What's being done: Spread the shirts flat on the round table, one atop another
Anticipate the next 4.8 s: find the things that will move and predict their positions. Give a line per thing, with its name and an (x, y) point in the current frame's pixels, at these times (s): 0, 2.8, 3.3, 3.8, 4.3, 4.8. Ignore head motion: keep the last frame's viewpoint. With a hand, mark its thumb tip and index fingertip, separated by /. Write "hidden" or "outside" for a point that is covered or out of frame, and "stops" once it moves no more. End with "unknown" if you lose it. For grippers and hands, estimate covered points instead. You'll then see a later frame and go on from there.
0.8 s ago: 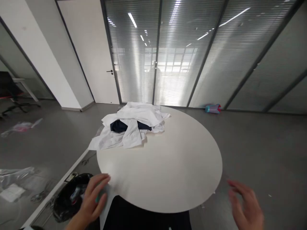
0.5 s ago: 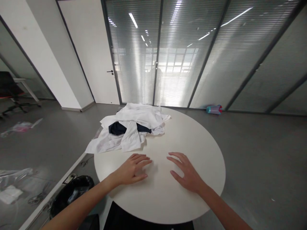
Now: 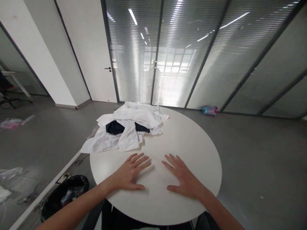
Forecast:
white long-sleeved shirt: (134, 117) (139, 102) (188, 136) (182, 144) (176, 150) (168, 180)
left hand: (144, 190)/(152, 163) (117, 103)/(117, 102) (135, 139)/(136, 128) (138, 131)/(138, 122) (144, 125)/(146, 122) (161, 163)/(161, 155)
right hand: (168, 189)/(162, 162) (173, 85)/(168, 89) unknown

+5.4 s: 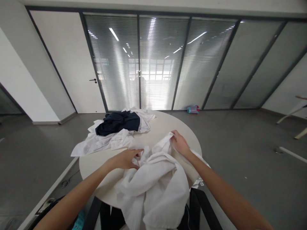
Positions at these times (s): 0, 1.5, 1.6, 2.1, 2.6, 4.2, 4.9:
white long-sleeved shirt: (156, 182) (153, 157) (153, 158) (153, 168) (150, 175) (149, 170) (145, 162)
left hand: (139, 167)/(144, 152) (105, 132)/(108, 133) (104, 132)/(106, 132) (133, 144)/(133, 137) (116, 138)/(111, 129) (138, 146)/(138, 140) (126, 132)/(126, 132)
right hand: (172, 137)/(169, 135) (167, 124)/(166, 127) (168, 124)/(167, 127) (168, 146)/(166, 133) (168, 141)/(165, 139) (168, 136)/(166, 136) (162, 129)/(158, 125)

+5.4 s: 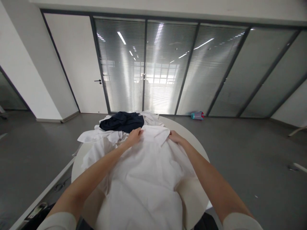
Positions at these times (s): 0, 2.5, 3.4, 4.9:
white long-sleeved shirt: (145, 174) (151, 181) hidden (157, 186)
left hand: (142, 132)/(142, 134) (102, 164)/(104, 162) unknown
right hand: (165, 133)/(164, 133) (206, 158)/(208, 166) unknown

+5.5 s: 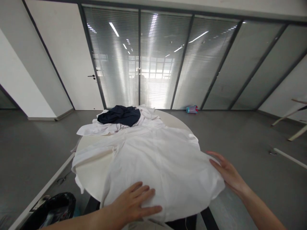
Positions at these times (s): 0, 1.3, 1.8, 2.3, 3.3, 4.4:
white long-sleeved shirt: (156, 167) (152, 163) (154, 164) (153, 163) hidden (139, 209)
left hand: (142, 217)/(161, 210) (138, 134)/(136, 133) (89, 147)/(86, 143) (77, 154)/(73, 153) unknown
right hand: (208, 160)/(204, 154) (187, 129)/(185, 128) (184, 132)/(185, 129) (179, 133)/(182, 130) unknown

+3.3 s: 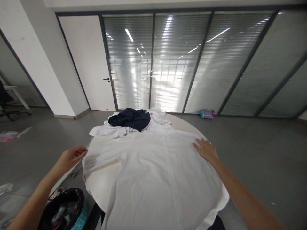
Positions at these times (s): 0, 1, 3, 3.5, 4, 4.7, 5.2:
navy short-sleeved shirt: (130, 119) (129, 126) (151, 171) (167, 159) (164, 202) (170, 174) (165, 174)

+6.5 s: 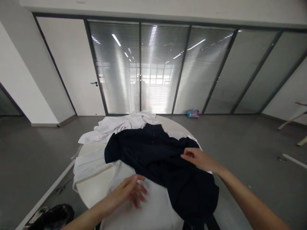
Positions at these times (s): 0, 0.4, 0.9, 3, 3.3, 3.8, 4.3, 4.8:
navy short-sleeved shirt: (161, 160) (162, 164) (161, 165) (157, 198) (157, 188) (157, 191) (156, 179) (156, 175)
left hand: (137, 176)/(144, 183) (155, 173)/(156, 173) (166, 193)/(164, 179) outside (122, 229)/(120, 222) outside (116, 144)/(110, 145) (109, 149)/(102, 146)
right hand: (182, 154)/(186, 158) (201, 216)/(195, 205) (183, 223)/(178, 210) (212, 214)/(202, 215) (197, 218)/(190, 201) outside (194, 144)/(197, 147) (201, 146)/(203, 142)

